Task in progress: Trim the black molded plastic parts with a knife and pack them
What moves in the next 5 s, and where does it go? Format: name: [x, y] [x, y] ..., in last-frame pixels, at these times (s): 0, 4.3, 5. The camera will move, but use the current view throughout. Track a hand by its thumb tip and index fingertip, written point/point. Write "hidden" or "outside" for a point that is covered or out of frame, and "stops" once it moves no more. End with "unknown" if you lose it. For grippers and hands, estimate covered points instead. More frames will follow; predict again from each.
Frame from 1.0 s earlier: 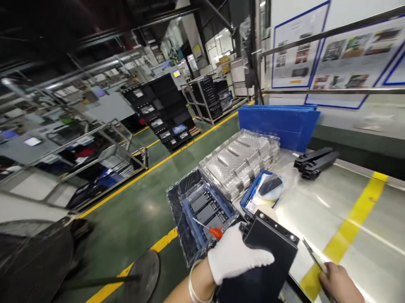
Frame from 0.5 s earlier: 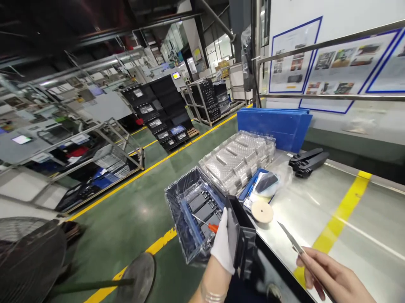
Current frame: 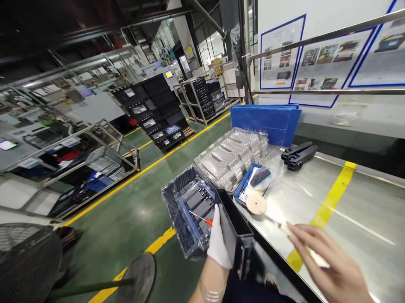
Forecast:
black molded plastic housing: [236, 235] [268, 264] [260, 254]
slim trimming knife: [286, 229] [286, 251] [280, 215]
left hand: [221, 205]/[238, 201] [256, 224]/[285, 246] [234, 237]/[244, 226]
right hand: [298, 251]/[287, 233] [308, 268]/[288, 251] [297, 234]/[285, 220]

